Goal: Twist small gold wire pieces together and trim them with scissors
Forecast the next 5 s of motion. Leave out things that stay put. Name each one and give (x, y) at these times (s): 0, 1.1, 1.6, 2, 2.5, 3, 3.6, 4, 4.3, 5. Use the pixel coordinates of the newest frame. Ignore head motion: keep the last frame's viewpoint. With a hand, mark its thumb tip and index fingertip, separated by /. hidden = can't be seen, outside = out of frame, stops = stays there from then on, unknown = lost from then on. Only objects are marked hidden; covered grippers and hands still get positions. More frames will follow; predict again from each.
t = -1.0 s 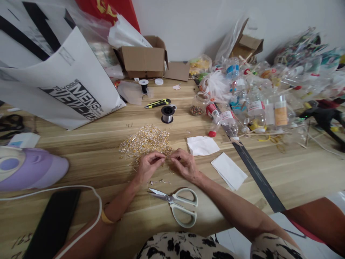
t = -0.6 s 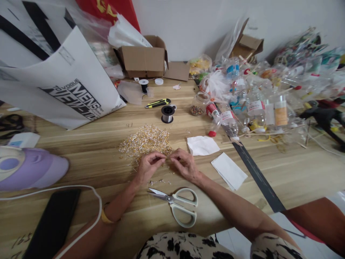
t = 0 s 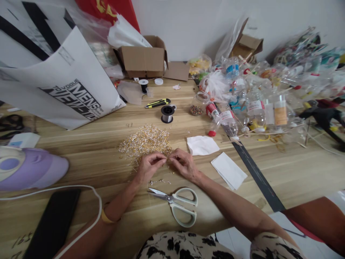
right hand: (171, 159)/(169, 162) (170, 160)/(167, 161) (171, 159)/(166, 159) (171, 160)/(166, 160) (171, 159)/(165, 158) (171, 160)/(163, 157) (170, 160)/(168, 160) (169, 163)/(169, 158) (171, 159)/(168, 160) (170, 160)/(167, 161)

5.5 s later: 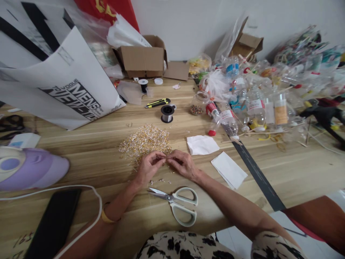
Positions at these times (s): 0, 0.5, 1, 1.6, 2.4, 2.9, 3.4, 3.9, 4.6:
right hand: (168, 161)/(166, 162) (169, 160)/(169, 163) (169, 161)/(169, 163) (170, 158)/(171, 162) (170, 159)/(170, 161) (169, 159)/(170, 162) (169, 159)/(170, 162) (173, 158)/(169, 153) (168, 165)/(166, 165)

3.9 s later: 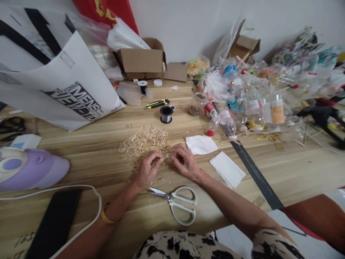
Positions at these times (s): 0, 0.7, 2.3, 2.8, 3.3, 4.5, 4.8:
small gold wire piece: (168, 155) (165, 162) (174, 150) stops
right hand: (172, 158)/(168, 153) (167, 165)/(165, 165) (175, 151)/(176, 151) (176, 151)/(176, 151) (176, 151)/(177, 152) (175, 149)/(176, 151) (174, 151)/(174, 153)

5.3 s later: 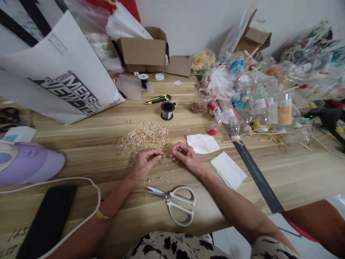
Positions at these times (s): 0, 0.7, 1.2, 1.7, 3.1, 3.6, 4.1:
small gold wire piece: (170, 153) (168, 155) (166, 157) (166, 156) (166, 159) stops
left hand: (162, 157)/(165, 156) (164, 159)/(164, 156) (164, 158)/(164, 156) (163, 156)/(164, 157) (165, 160)/(164, 159) (163, 159)/(167, 159) (165, 161)/(165, 163)
right hand: (173, 152)/(173, 153) (170, 154)/(171, 156) (167, 160)/(168, 161) stops

